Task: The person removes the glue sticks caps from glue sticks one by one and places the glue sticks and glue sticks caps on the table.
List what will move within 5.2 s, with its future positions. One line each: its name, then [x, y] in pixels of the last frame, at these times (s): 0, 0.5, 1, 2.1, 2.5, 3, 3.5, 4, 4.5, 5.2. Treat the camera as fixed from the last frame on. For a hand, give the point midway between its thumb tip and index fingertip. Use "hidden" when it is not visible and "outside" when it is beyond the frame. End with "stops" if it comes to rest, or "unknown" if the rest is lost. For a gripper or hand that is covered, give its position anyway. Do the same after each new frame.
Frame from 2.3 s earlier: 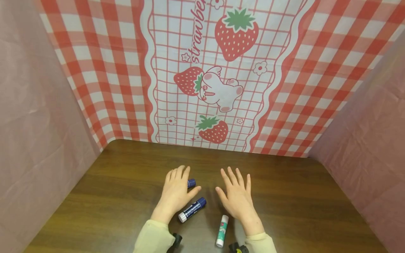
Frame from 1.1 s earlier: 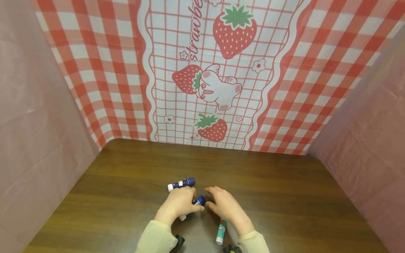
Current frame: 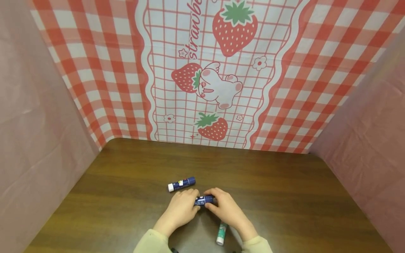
dark blue glue stick cap: [209, 200] [212, 191] [214, 192] [214, 191] [214, 191] [213, 191] stops
left hand: [203, 202] [208, 193] [211, 196] [212, 197] [211, 197] [210, 197] stops
right hand: [208, 198] [210, 190] [213, 189] [213, 190] [213, 189] [212, 188] [211, 189] [212, 190] [212, 190] [212, 187]

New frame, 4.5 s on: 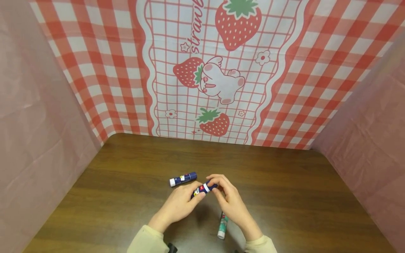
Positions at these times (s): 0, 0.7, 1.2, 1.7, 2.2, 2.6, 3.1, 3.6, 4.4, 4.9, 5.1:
dark blue glue stick: [198, 190] [199, 191] [198, 192] [198, 191] [197, 191] [197, 191] [202, 190] [201, 191] [203, 196] stops
right hand: [214, 186] [214, 183] [214, 184] [215, 183] [215, 184] [215, 184] [216, 183] stops

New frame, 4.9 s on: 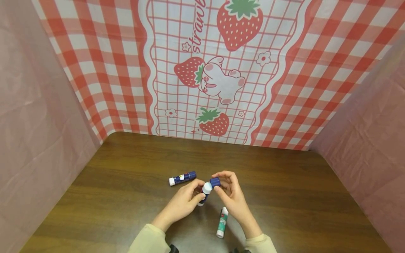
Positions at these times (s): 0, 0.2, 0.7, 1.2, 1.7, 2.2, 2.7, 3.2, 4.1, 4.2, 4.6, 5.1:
dark blue glue stick: [204, 195] [205, 195] [204, 194] [205, 193] [204, 192] [203, 191] [205, 189] [207, 188] [208, 185] [209, 184] [210, 184] [211, 186]
dark blue glue stick cap: [215, 182] [215, 183] [213, 184] [214, 183] [215, 184] [217, 184] [217, 183] [220, 183] [224, 186] [224, 186] [224, 188] [225, 191]
left hand: [210, 189] [210, 190] [210, 189] [210, 188] [208, 186] [207, 185] [209, 183] [211, 182] [212, 180] [212, 179] [214, 180] [215, 182]
right hand: [220, 180] [219, 181] [217, 182] [218, 181] [218, 181] [218, 182] [220, 181] [223, 180] [228, 185] [228, 185] [228, 186] [228, 190]

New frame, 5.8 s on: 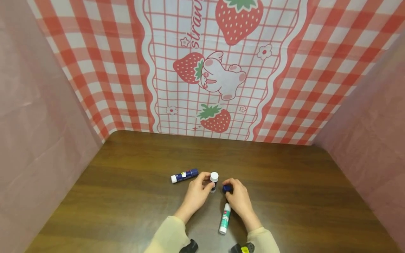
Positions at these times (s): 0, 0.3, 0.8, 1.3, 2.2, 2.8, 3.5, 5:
green and white glue stick: [225, 221] [225, 221] [225, 221] [225, 221] [225, 221] [225, 221] [221, 216] [205, 197]
white glue stick cap: [227, 207] [227, 207] [227, 207] [227, 207] [227, 207] [227, 207] [227, 208] [217, 197]
left hand: [217, 179] [217, 179] [217, 179] [215, 177] [208, 186] [222, 207] [228, 215] [215, 198]
right hand: [229, 187] [229, 186] [228, 186] [229, 183] [234, 187] [231, 199] [231, 208] [218, 197]

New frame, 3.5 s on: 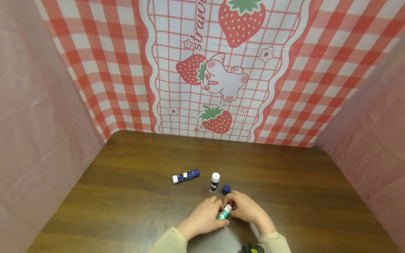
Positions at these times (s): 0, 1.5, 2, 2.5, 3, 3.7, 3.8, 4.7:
green and white glue stick: [222, 216] [206, 197] stops
white glue stick cap: [228, 208] [218, 198] [218, 197] [218, 196] [217, 195] [216, 197] [216, 197] [220, 195]
left hand: [229, 216] [217, 198] [217, 198] [217, 197] [216, 198] [215, 200] [214, 201] [218, 196]
right hand: [232, 209] [220, 197] [219, 197] [218, 197] [217, 197] [217, 198] [216, 199] [220, 196]

